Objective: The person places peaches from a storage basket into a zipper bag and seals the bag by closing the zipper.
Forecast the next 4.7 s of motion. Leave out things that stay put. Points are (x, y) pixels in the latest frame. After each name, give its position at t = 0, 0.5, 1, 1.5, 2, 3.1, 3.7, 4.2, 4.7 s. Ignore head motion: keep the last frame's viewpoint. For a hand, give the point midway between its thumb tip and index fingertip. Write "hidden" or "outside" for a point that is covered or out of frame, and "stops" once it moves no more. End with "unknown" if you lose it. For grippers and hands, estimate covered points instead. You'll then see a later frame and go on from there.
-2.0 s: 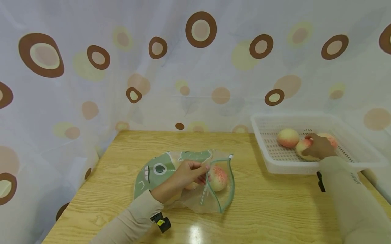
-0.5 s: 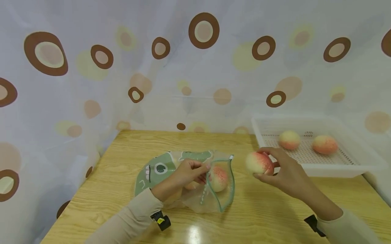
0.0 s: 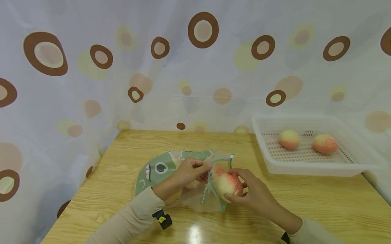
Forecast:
clear zipper bag with green dinosaur print: (184, 180) (184, 180) (183, 181) (183, 181) (183, 181) (184, 185) (183, 168) (177, 162) (193, 176)
pink and yellow peach: (229, 186) (222, 190) (208, 199) (208, 200) (208, 200) (207, 204) (189, 182) (178, 181) (191, 193)
left hand: (216, 168) (217, 169) (217, 171) (216, 171) (216, 171) (211, 180) (181, 136) (170, 123) (208, 152)
right hand: (230, 182) (222, 188) (220, 195) (222, 190) (235, 176) (233, 195) (225, 162) (222, 156) (238, 175)

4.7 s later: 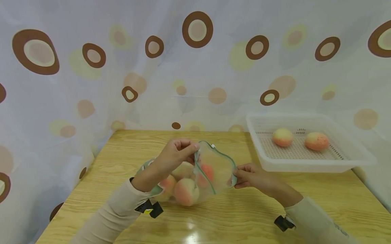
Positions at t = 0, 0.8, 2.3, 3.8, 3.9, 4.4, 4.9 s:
clear zipper bag with green dinosaur print: (188, 175) (188, 185) stops
left hand: (204, 150) (219, 178) (222, 180) stops
right hand: (234, 173) (245, 195) (273, 127) (279, 125) (279, 128) (274, 137) (276, 137)

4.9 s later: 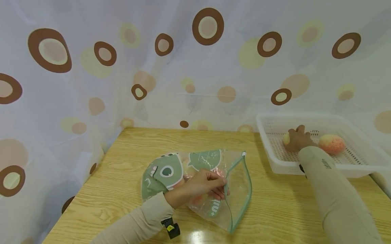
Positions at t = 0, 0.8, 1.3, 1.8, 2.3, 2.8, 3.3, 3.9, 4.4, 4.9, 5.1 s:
pink and yellow peach: (293, 140) (296, 144) (292, 131) (285, 129) (266, 152) (250, 173) (239, 180) (236, 182) (237, 185) stops
right hand: (287, 139) (293, 142) (291, 128) (285, 128) (268, 150) (251, 170) (241, 178) (237, 179) (240, 181) (248, 171) (256, 162)

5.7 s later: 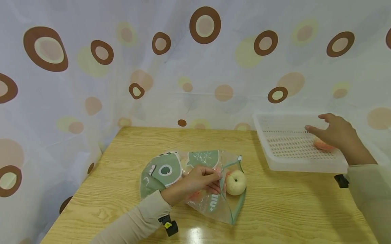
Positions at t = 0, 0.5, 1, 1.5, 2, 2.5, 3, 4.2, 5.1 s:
pink and yellow peach: (325, 143) (325, 143) (324, 140) (324, 142) (317, 144) (317, 146) (314, 146) (252, 180) (233, 197)
right hand: (312, 121) (319, 131) (313, 140) (321, 140) (316, 143) (312, 144) (310, 144) (252, 176) (235, 194)

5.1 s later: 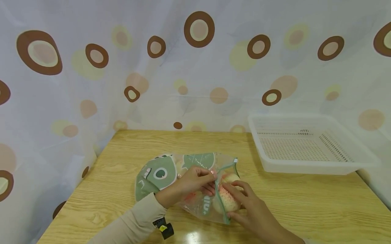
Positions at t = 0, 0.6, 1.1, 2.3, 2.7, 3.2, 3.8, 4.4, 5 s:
clear zipper bag with green dinosaur print: (188, 186) (188, 187) (188, 187) (189, 185) (184, 170) (182, 151) (206, 178) (208, 186) (206, 185)
pink and yellow peach: (230, 183) (230, 183) (230, 183) (230, 183) (216, 161) (202, 132) (227, 172) (234, 179) (227, 177)
pink and yellow peach: (227, 199) (212, 207) (212, 205) (212, 205) (195, 177) (178, 144) (218, 193) (230, 205) (230, 200)
left hand: (221, 179) (221, 182) (226, 187) (225, 230) (196, 169) (170, 134) (254, 214) (236, 185) (228, 181)
right hand: (229, 196) (226, 202) (240, 170) (238, 163) (233, 145) (229, 119) (241, 143) (241, 151) (226, 147)

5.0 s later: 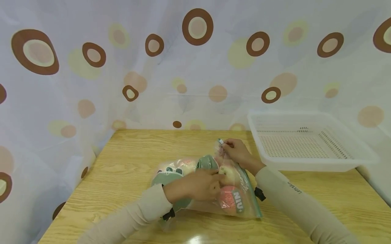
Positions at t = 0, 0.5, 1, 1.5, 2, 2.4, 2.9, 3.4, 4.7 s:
clear zipper bag with green dinosaur print: (206, 184) (205, 187) (205, 187) (205, 188) (206, 187) (203, 185) (202, 184) (201, 181) (199, 178)
pink and yellow peach: (227, 176) (229, 175) (229, 175) (229, 175) (229, 175) (226, 171) (225, 169) (222, 158) (199, 146)
pink and yellow peach: (230, 199) (231, 199) (231, 199) (231, 199) (231, 199) (229, 195) (230, 190) (233, 176) (217, 152)
left hand: (228, 180) (224, 137) (230, 142) (218, 140) (216, 137) (211, 135) (207, 140) (171, 170) (172, 198)
right hand: (225, 145) (229, 141) (230, 143) (238, 160) (251, 184) (262, 205) (259, 193) (254, 172) (227, 151)

